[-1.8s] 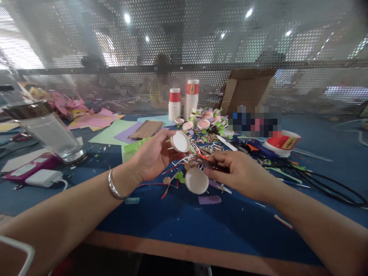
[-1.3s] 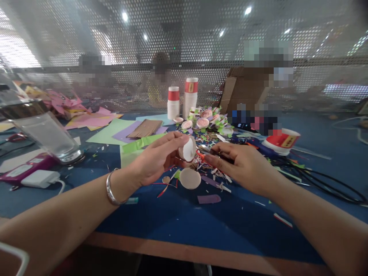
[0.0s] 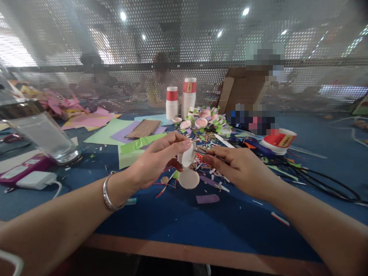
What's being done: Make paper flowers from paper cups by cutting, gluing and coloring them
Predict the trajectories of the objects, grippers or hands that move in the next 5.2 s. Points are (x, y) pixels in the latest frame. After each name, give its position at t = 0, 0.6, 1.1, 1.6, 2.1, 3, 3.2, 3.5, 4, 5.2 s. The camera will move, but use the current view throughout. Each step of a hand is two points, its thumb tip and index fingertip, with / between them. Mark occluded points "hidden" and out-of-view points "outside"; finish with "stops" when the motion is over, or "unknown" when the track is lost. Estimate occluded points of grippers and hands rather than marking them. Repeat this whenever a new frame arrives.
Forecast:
white paper cup base: (187, 154) (185, 154) (186, 161) (183, 161) (185, 156) (194, 168) (193, 169) (194, 170) (193, 153) (193, 157)
small metal scissors: (205, 153) (203, 152) (204, 153) (203, 156) (206, 150) (215, 147) (213, 148) (216, 146) (217, 142) (210, 148)
left hand: (192, 142)/(191, 148) (190, 140)/(188, 147) (194, 142)/(187, 156) (191, 143)/(187, 156) (184, 144)/(193, 148) (198, 154)/(202, 158) (197, 155)/(199, 158) (196, 155)/(199, 157) (187, 141)/(192, 142) (189, 142)/(194, 144)
right hand: (202, 157)/(205, 166) (202, 156)/(207, 168) (201, 158)/(207, 170) (201, 162)/(205, 174) (204, 153)/(211, 165) (202, 158)/(210, 164) (202, 162)/(209, 165) (206, 164)/(210, 165) (213, 143)/(214, 156) (207, 154)/(213, 165)

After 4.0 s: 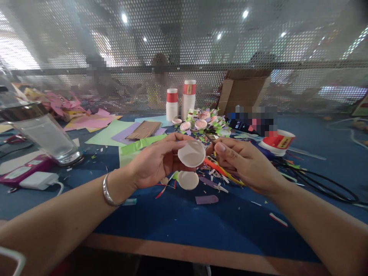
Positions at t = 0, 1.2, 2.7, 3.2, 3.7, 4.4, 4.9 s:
white paper cup base: (191, 154) (192, 158) (194, 159) (194, 160) (188, 153) (183, 150) (188, 159)
small metal scissors: (215, 143) (209, 149) (208, 150) (211, 150) (210, 148) (207, 149) (205, 152)
left hand: (186, 142)/(191, 143) (188, 143)/(193, 146) (188, 146)/(192, 149) (189, 146)/(195, 149) (194, 153)/(189, 143) (194, 151)/(187, 139) (200, 159)/(187, 150)
right hand: (211, 145)/(212, 157) (205, 155)/(212, 166) (208, 155)/(215, 167) (207, 153)/(217, 165) (207, 148)/(214, 163) (204, 154)/(210, 167) (202, 159)/(209, 167)

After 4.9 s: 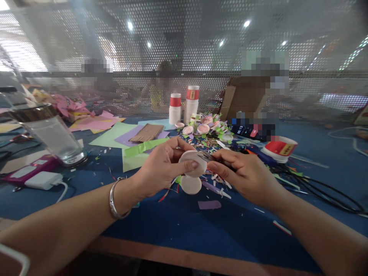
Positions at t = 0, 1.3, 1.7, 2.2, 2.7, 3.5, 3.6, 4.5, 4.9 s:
white paper cup base: (193, 163) (195, 162) (190, 160) (189, 155) (185, 154) (189, 155) (191, 154) stops
small metal scissors: (209, 157) (216, 152) (209, 154) (210, 153) (207, 155) (205, 158) stops
left hand: (204, 163)/(191, 154) (199, 159)/(194, 148) (198, 157)/(189, 149) (195, 153)/(189, 141) (194, 152)/(187, 142) (199, 158)/(194, 146) (202, 164)/(199, 145) (200, 177)/(202, 145) (200, 179)/(202, 143)
right hand: (207, 164)/(213, 172) (213, 157)/(224, 170) (206, 159)/(214, 170) (206, 158)/(207, 164) (203, 163)/(203, 160) (204, 165)/(201, 168) (205, 164)/(202, 167) (206, 163)/(202, 167) (208, 163)/(205, 169)

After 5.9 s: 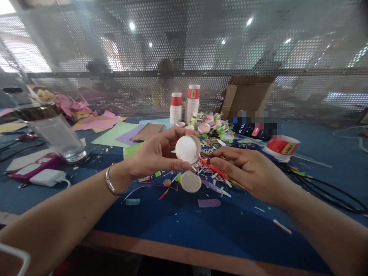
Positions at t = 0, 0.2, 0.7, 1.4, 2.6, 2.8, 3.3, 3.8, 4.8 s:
white paper cup base: (187, 150) (190, 154) (192, 159) (190, 158) (195, 157) (198, 161) (199, 170) (197, 172) (193, 168)
left hand: (190, 171)/(196, 137) (192, 178)/(199, 143) (195, 182)/(203, 148) (189, 183)/(202, 147) (206, 180)/(193, 146) (212, 181)/(194, 150) (204, 160)/(189, 157) (202, 160)/(188, 156) (198, 156)/(184, 155)
right hand: (209, 160)/(209, 171) (209, 158)/(209, 168) (207, 160)/(207, 168) (211, 162)/(211, 172) (210, 158)/(207, 159) (210, 162)/(207, 159) (208, 166)/(204, 160) (208, 167)/(204, 164) (206, 164)/(203, 167)

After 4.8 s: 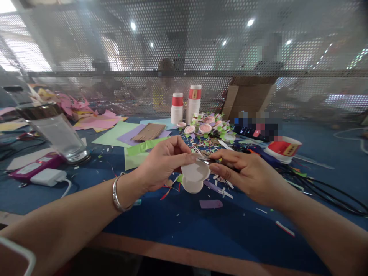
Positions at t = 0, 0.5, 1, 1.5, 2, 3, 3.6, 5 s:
white paper cup base: (195, 169) (194, 168) (196, 171) (195, 167) (199, 178) (193, 166) (192, 168) (194, 170)
small metal scissors: (208, 160) (207, 157) (209, 160) (214, 151) (222, 160) (212, 154) (206, 160) (207, 160)
left hand: (201, 157)/(187, 155) (199, 155)/(185, 153) (202, 158)/(185, 155) (200, 154)/(186, 152) (207, 166)/(196, 162) (200, 155)/(190, 154) (202, 155)/(193, 154) (202, 157)/(189, 156)
right hand: (209, 165)/(206, 168) (210, 164)/(204, 166) (210, 167)/(206, 170) (213, 155)/(215, 160) (208, 164)/(214, 169) (210, 157)/(218, 168) (206, 164)/(210, 176) (208, 165)/(217, 179)

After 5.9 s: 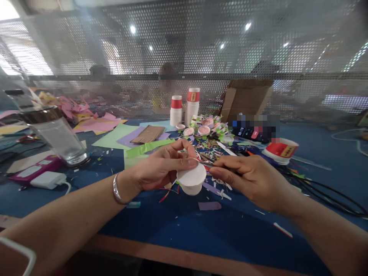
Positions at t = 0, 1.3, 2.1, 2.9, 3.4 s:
white paper cup base: (191, 175) (198, 175) (198, 174) (200, 171) (192, 162)
small metal scissors: (207, 163) (209, 163) (209, 161) (210, 161) (211, 155)
left hand: (200, 162)/(194, 157) (200, 166)/(192, 164) (201, 163)/(194, 161) (202, 164)/(193, 164) (198, 157)/(191, 148)
right hand: (208, 170)/(222, 185) (212, 171)/(217, 181) (212, 168)/(215, 178) (212, 166)/(222, 180) (208, 160)/(218, 169)

